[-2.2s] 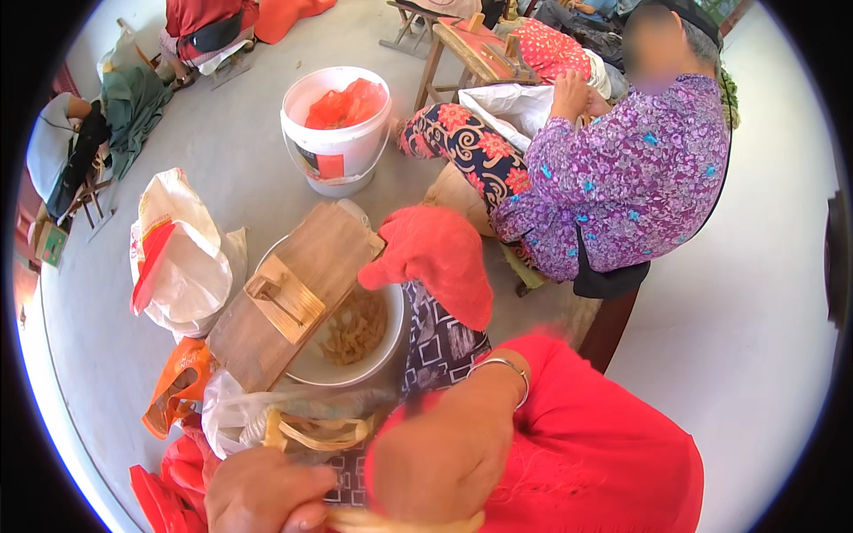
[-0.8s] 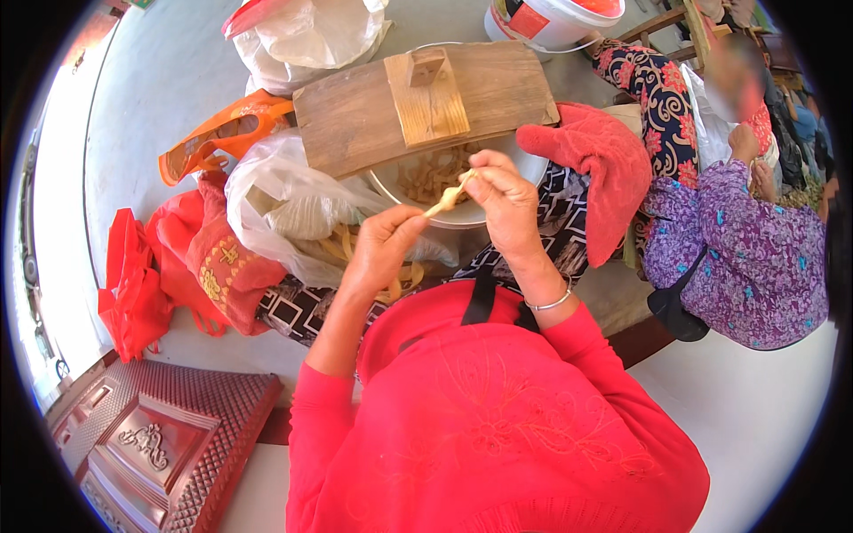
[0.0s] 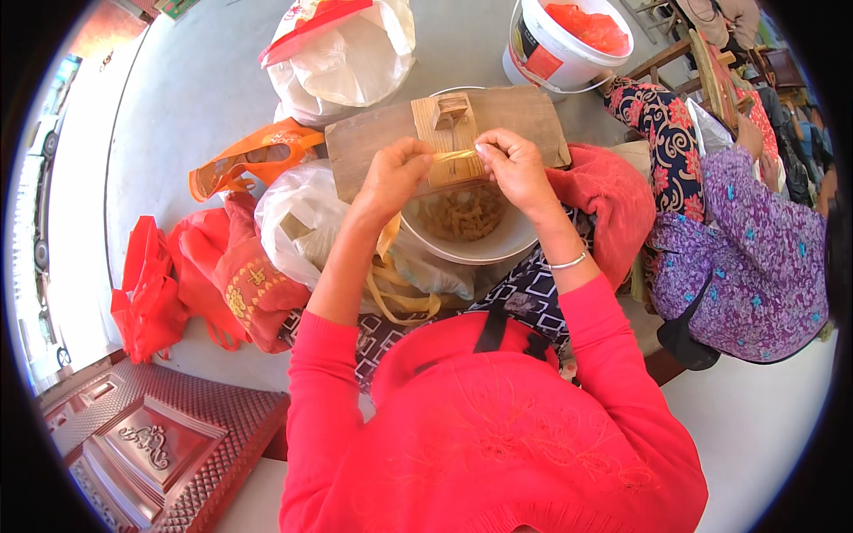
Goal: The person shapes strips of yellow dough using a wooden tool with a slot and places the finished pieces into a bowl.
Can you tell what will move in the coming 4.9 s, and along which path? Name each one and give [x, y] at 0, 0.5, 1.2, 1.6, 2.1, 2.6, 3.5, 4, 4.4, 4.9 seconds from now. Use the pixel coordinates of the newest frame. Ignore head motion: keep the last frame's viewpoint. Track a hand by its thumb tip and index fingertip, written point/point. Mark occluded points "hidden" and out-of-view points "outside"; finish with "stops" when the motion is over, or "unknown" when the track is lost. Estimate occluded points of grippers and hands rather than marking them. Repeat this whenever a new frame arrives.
long yellow dough strip: [450, 156] [443, 190] [447, 198] [444, 235] [464, 214] [460, 227] [457, 154] [429, 173] [432, 254] [539, 249]
left hand: [428, 156]/[432, 161] [449, 192]/[455, 203] [456, 228]/[463, 216] [435, 240]/[442, 223] [461, 221]/[454, 208] [427, 235]/[426, 232] [436, 159]/[439, 156] [416, 168]/[417, 167] [412, 257]/[407, 268] [481, 224]/[508, 212]
right hand: [478, 147]/[475, 149] [446, 189]/[458, 191] [449, 210]/[445, 182] [444, 235]/[448, 247] [461, 226]/[455, 218] [494, 199]/[495, 172] [484, 148]/[480, 141] [473, 171]/[475, 157] [438, 219]/[451, 222] [513, 289]/[483, 275]

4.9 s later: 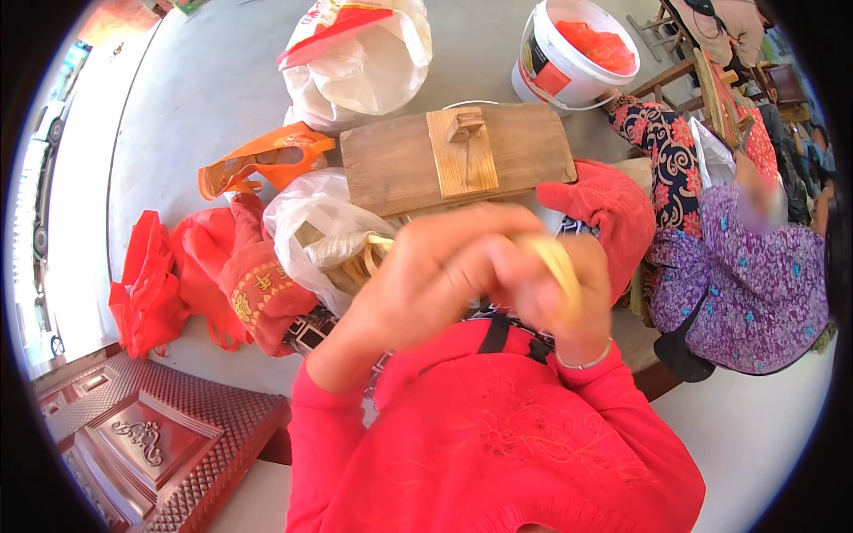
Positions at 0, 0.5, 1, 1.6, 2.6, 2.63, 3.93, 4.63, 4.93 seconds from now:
long yellow dough strip: [557, 269] [462, 234] [468, 252] [475, 226] [470, 186] [469, 181] [424, 291] [271, 130] [427, 236]
left hand: [506, 245]/[529, 233] [467, 251]/[467, 260] [457, 262]/[460, 246] [469, 233]/[461, 237] [441, 198]/[443, 196] [440, 191]/[442, 188] [407, 271]/[391, 295] [159, 243]/[180, 237] [409, 239]/[396, 261]
right hand: [531, 306]/[504, 292] [468, 238]/[457, 219] [463, 250]/[459, 266] [483, 237]/[477, 231] [507, 169]/[498, 168] [507, 166]/[498, 164] [422, 269]/[425, 269] [293, 9]/[315, 16] [449, 200]/[429, 200]

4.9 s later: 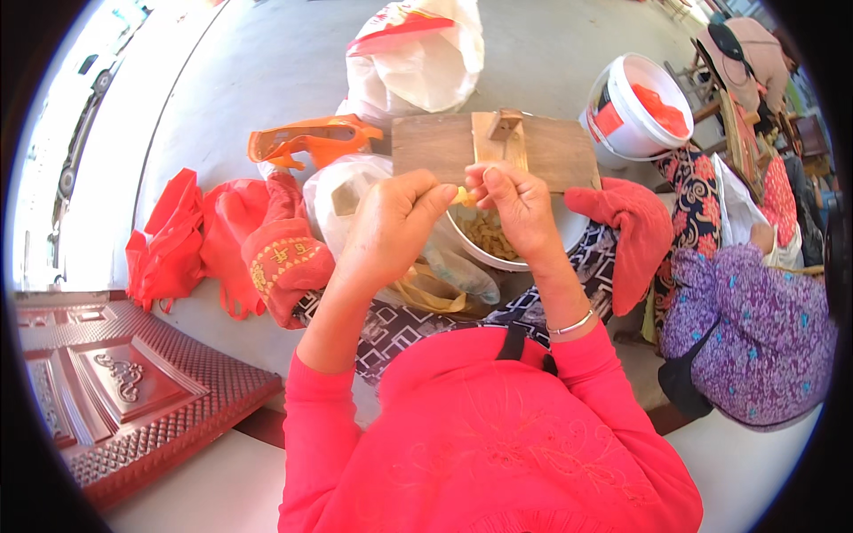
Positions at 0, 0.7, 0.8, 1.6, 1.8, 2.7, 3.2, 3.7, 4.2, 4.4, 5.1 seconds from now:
long yellow dough strip: [462, 196] [554, 196] [541, 179] [525, 210] [526, 192] [511, 178] [478, 169] [509, 236] [532, 181] [523, 183] [515, 224]
left hand: [448, 191]/[432, 213] [529, 188]/[533, 201] [537, 201]/[543, 198] [526, 214]/[531, 197] [522, 191]/[517, 191] [495, 178]/[494, 181] [467, 162]/[460, 162] [507, 222]/[503, 223] [528, 204]/[539, 192] [522, 208]/[529, 201] [508, 226]/[512, 211]
right hand: [486, 168]/[468, 172] [541, 193]/[523, 180] [537, 175]/[529, 163] [520, 213]/[510, 209] [525, 203]/[523, 198] [529, 172]/[525, 171] [525, 168]/[526, 168] [514, 222]/[524, 228] [533, 178]/[527, 165] [525, 180]/[524, 165] [510, 228]/[502, 225]

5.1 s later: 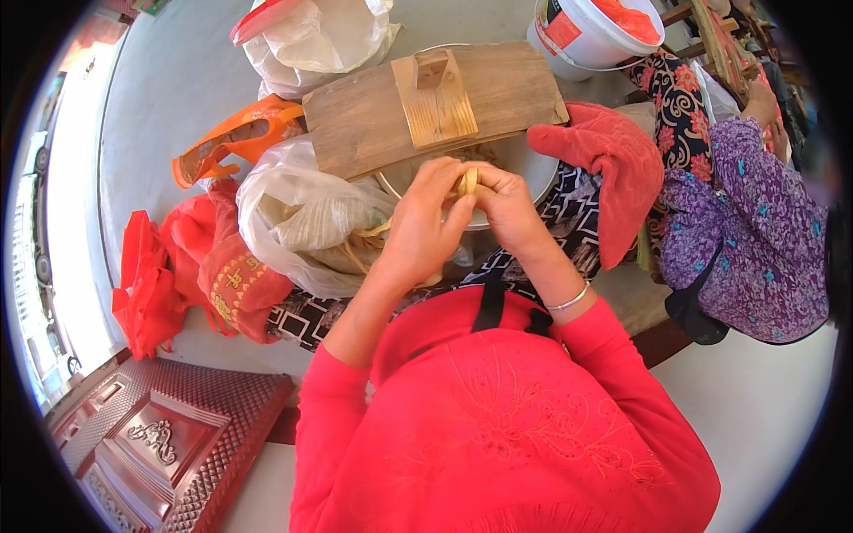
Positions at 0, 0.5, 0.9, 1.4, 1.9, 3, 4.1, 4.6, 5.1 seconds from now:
long yellow dough strip: [468, 183] [456, 183] [446, 176] [438, 113] [421, 130] [461, 132] [465, 185] [447, 192] [455, 172]
left hand: [460, 188]/[461, 168] [435, 207]/[434, 200] [455, 174]/[446, 175] [412, 118]/[415, 123] [410, 142]/[409, 152] [466, 168]/[474, 155] [454, 194]/[461, 162] [425, 206]/[427, 205] [438, 175]/[440, 179]
right hand: [464, 187]/[454, 186] [497, 147]/[502, 112] [464, 167]/[457, 164] [462, 103]/[459, 103] [449, 140]/[457, 138] [459, 134]/[465, 128] [456, 189]/[443, 182] [475, 177]/[470, 165] [477, 164]/[471, 161]

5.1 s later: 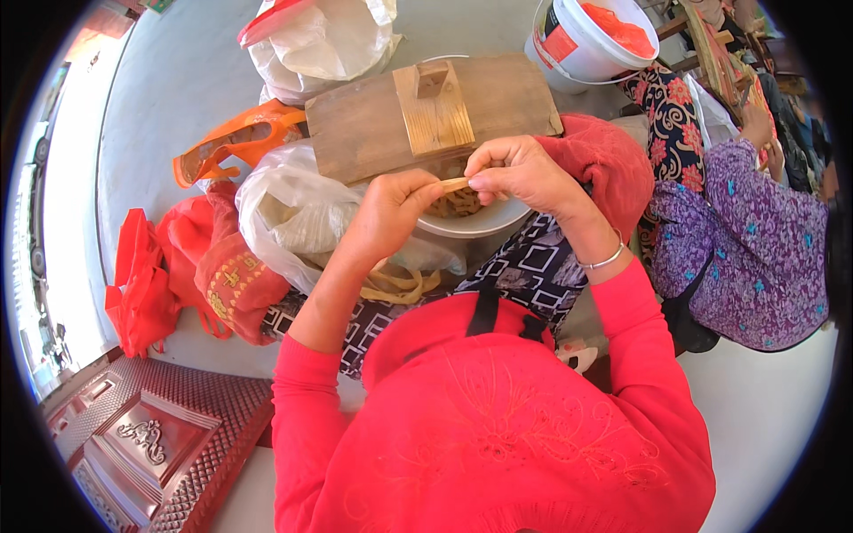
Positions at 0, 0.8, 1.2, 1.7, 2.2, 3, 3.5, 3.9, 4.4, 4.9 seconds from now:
long yellow dough strip: [452, 184] [416, 157] [421, 250] [457, 166] [461, 210] [443, 201] [439, 126] [390, 141] [417, 203] [447, 216]
left hand: [435, 187]/[436, 190] [418, 152]/[417, 163] [423, 184]/[429, 200] [458, 191]/[464, 179] [457, 216]/[457, 186] [431, 211]/[427, 207] [417, 130]/[419, 133] [407, 136]/[411, 136] [439, 213]/[437, 214] [450, 225]/[450, 235]
right hand: [473, 176]/[467, 174] [442, 151]/[444, 142] [429, 238]/[438, 251] [457, 169]/[452, 153] [458, 206]/[442, 214] [457, 177]/[450, 163] [461, 117]/[460, 120] [471, 154]/[460, 143] [455, 224]/[468, 223] [437, 199]/[454, 198]

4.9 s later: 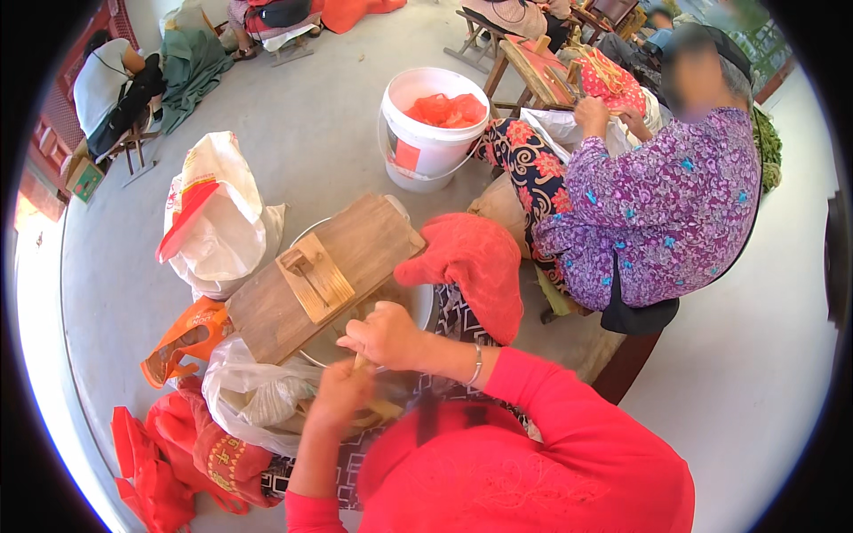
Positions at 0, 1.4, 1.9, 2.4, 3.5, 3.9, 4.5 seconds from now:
long yellow dough strip: [361, 358] [367, 348] [365, 356] [345, 317] [340, 349] [345, 323] [383, 378]
left hand: [367, 364]/[372, 371] [372, 352]/[362, 340] [358, 374]/[360, 376] [335, 329]/[334, 325] [360, 352]/[359, 346] [374, 363]/[382, 365] [349, 372]/[359, 358]
right hand: [346, 349]/[360, 342] [366, 347]/[357, 349] [372, 327]/[367, 317] [354, 303]/[354, 307] [370, 357]/[381, 348] [346, 356]/[342, 341] [368, 351]/[381, 360]

